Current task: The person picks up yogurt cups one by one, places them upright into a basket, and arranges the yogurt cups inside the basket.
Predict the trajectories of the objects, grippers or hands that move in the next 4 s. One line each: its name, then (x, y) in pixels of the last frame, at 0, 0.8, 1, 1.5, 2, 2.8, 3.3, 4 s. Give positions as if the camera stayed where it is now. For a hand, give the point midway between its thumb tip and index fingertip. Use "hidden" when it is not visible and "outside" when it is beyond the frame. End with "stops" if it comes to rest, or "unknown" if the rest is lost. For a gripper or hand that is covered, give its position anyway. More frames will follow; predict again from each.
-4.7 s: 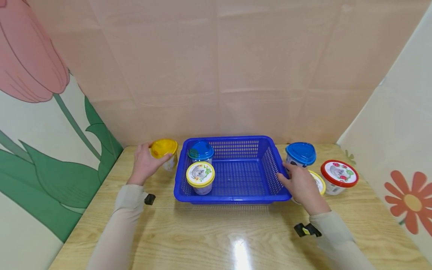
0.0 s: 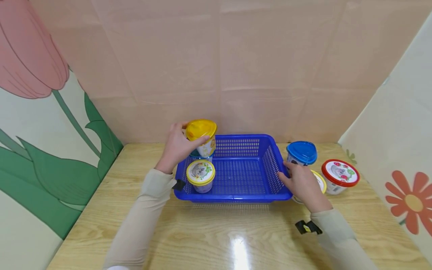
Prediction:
yogurt cup with yellow triangular lid: (203, 135) (210, 136) (212, 136) (215, 136) (220, 136) (225, 142) (227, 146) (229, 149)
left hand: (207, 130) (216, 130) (217, 130) (221, 130) (224, 131) (230, 138) (232, 141) (233, 144)

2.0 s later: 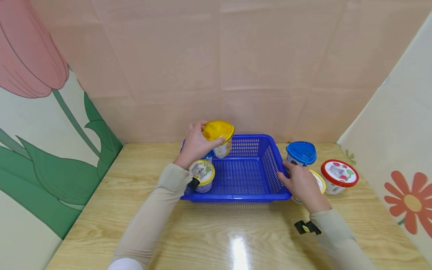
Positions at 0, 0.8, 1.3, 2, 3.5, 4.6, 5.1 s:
yogurt cup with yellow triangular lid: (220, 136) (225, 142) (227, 146) (228, 149) stops
left hand: (224, 131) (229, 138) (232, 141) (233, 144) (234, 150) (231, 141) (215, 137)

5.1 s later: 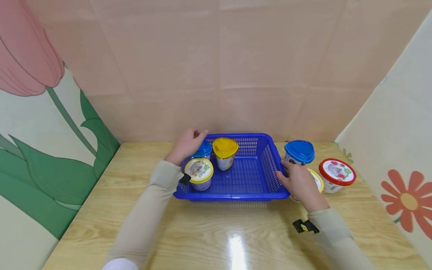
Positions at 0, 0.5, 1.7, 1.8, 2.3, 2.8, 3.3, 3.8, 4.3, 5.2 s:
round yogurt cup with yellow-rimmed white lid: (315, 182) (315, 182) (315, 182) (315, 182) (315, 182) (302, 183) (304, 183) (303, 183) (303, 181) (306, 175)
left hand: (213, 136) (195, 147) (187, 159) (187, 159) (187, 159) (187, 158) (186, 159) (186, 161) stops
right hand: (286, 168) (286, 167) (286, 168) (287, 167) (306, 169) (311, 180) (315, 185) (316, 187) (317, 185) (319, 178)

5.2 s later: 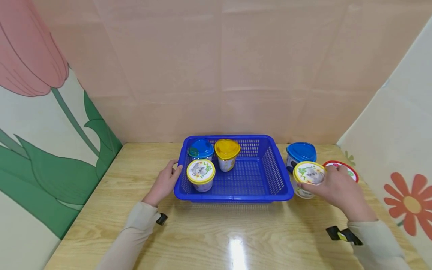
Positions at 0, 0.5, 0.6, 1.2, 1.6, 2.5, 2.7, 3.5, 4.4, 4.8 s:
round yogurt cup with yellow-rimmed white lid: (308, 178) (309, 173) (310, 173) (309, 166) (308, 162) (294, 154) (289, 154) (270, 156) (250, 163) (244, 167)
right hand: (321, 181) (323, 174) (323, 173) (324, 167) (322, 162) (306, 156) (302, 156) (282, 155) (261, 163) (254, 166)

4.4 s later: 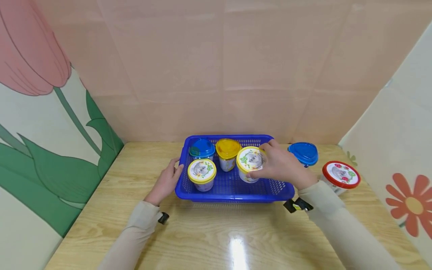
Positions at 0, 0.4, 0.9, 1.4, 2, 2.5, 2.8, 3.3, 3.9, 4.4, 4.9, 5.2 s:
round yogurt cup with yellow-rimmed white lid: (250, 163) (244, 166) (238, 169) (234, 175) (232, 176) stops
right hand: (262, 163) (255, 166) (249, 169) (244, 175) (242, 177) stops

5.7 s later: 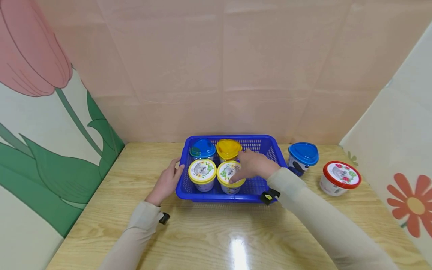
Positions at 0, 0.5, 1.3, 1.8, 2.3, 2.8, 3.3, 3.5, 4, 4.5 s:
right hand: (242, 168) (256, 158) (296, 150) (313, 153) (314, 153) (314, 153) (314, 155) (314, 154) (314, 153) (315, 150)

